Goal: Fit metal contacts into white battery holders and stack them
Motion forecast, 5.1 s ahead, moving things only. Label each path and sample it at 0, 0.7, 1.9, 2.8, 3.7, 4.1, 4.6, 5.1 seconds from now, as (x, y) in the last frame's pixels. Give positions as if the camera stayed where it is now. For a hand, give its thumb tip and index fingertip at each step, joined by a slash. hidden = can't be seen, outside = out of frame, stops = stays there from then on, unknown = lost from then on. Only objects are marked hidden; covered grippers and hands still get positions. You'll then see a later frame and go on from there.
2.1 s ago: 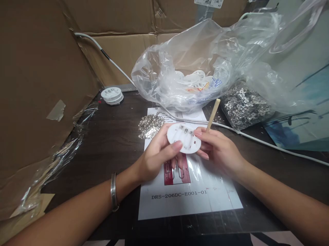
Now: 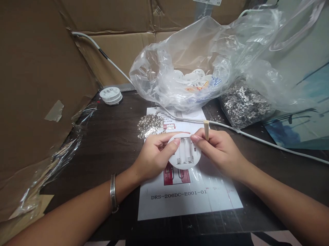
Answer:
round white battery holder: (184, 150) (184, 151) (185, 135) (185, 137) (177, 135) (175, 134) (178, 135) (179, 138)
thin wooden stick: (207, 132) (206, 133) (211, 122) (209, 128) (199, 138) (203, 138) (192, 148) (192, 149)
left hand: (182, 140)/(195, 136) (182, 140)/(193, 136) (182, 135)/(182, 120) (193, 151)/(184, 125) (189, 146)/(179, 124) (175, 137)/(176, 122) (175, 140)/(179, 124) (191, 157)/(178, 124)
right hand: (191, 138)/(201, 153) (192, 138)/(201, 153) (189, 138)/(189, 138) (204, 140)/(196, 120) (210, 141)/(202, 145) (211, 141)/(206, 148) (203, 149)/(198, 154) (203, 149)/(195, 151)

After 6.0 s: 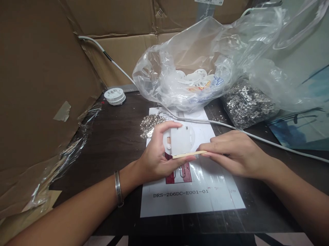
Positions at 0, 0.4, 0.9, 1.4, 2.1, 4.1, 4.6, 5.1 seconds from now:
round white battery holder: (179, 140) (180, 139) (181, 138) (180, 138) (186, 146) (103, 87) (109, 90) (105, 90)
thin wooden stick: (192, 154) (191, 152) (190, 149) (218, 124) (222, 157) outside (187, 65) (201, 41)
left hand: (195, 162)/(184, 126) (194, 159)/(187, 131) (192, 155)/(188, 131) (189, 153)/(186, 129) (195, 168)/(193, 131) (118, 94)/(92, 82) (117, 93)/(100, 84) (98, 75)/(93, 75)
right hand: (205, 155)/(198, 158) (202, 153)/(198, 159) (199, 152)/(199, 162) (200, 140)/(195, 133) (203, 150)/(194, 148) (284, 187)/(253, 224) (190, 83)/(184, 78) (192, 60)/(192, 62)

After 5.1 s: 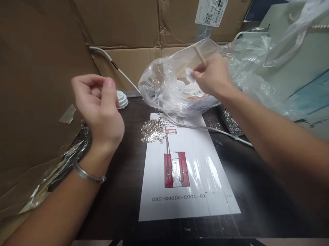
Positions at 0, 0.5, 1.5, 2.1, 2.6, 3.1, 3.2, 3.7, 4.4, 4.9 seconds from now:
round white battery holder: (190, 75) (153, 117) (147, 118) (167, 136) (170, 145) (170, 147) (171, 149) (170, 149) (168, 152) (170, 153)
thin wooden stick: (201, 57) (196, 132) (177, 127) (220, 121) (218, 129) (215, 129) (213, 130) (214, 131) (205, 132) (203, 140)
small metal contact: hidden hidden (167, 135) (187, 129) (185, 130) (179, 138) (179, 139) (179, 136) (176, 144) (176, 144)
left hand: (111, 84)/(107, 85) (154, 115)/(156, 113) (146, 116)/(148, 116) (170, 130)/(173, 133) (175, 140)/(179, 135) (176, 143)/(179, 139) (175, 143)/(180, 139) (173, 144)/(183, 140) (169, 146)/(175, 145) (172, 148)/(177, 148)
right hand: (192, 73)/(192, 74) (170, 129)/(165, 122) (171, 136)/(169, 137) (188, 130)/(187, 131) (186, 132)/(185, 132) (181, 139)/(183, 136) (180, 140)/(182, 137) (181, 139)/(179, 139) (180, 145)/(181, 142) (180, 145)/(179, 148)

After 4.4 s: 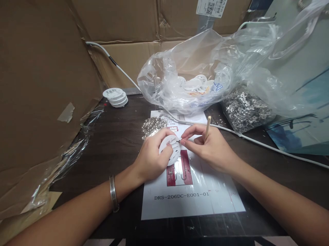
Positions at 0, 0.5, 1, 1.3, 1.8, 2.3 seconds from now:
thin wooden stick: (207, 129) (205, 137) (210, 131) (211, 125) (209, 124) (212, 127)
left hand: (171, 144)/(176, 142) (174, 146)/(178, 146) (175, 143)/(179, 145) (173, 142)/(177, 142) (175, 144)/(181, 145) (180, 140)/(184, 139)

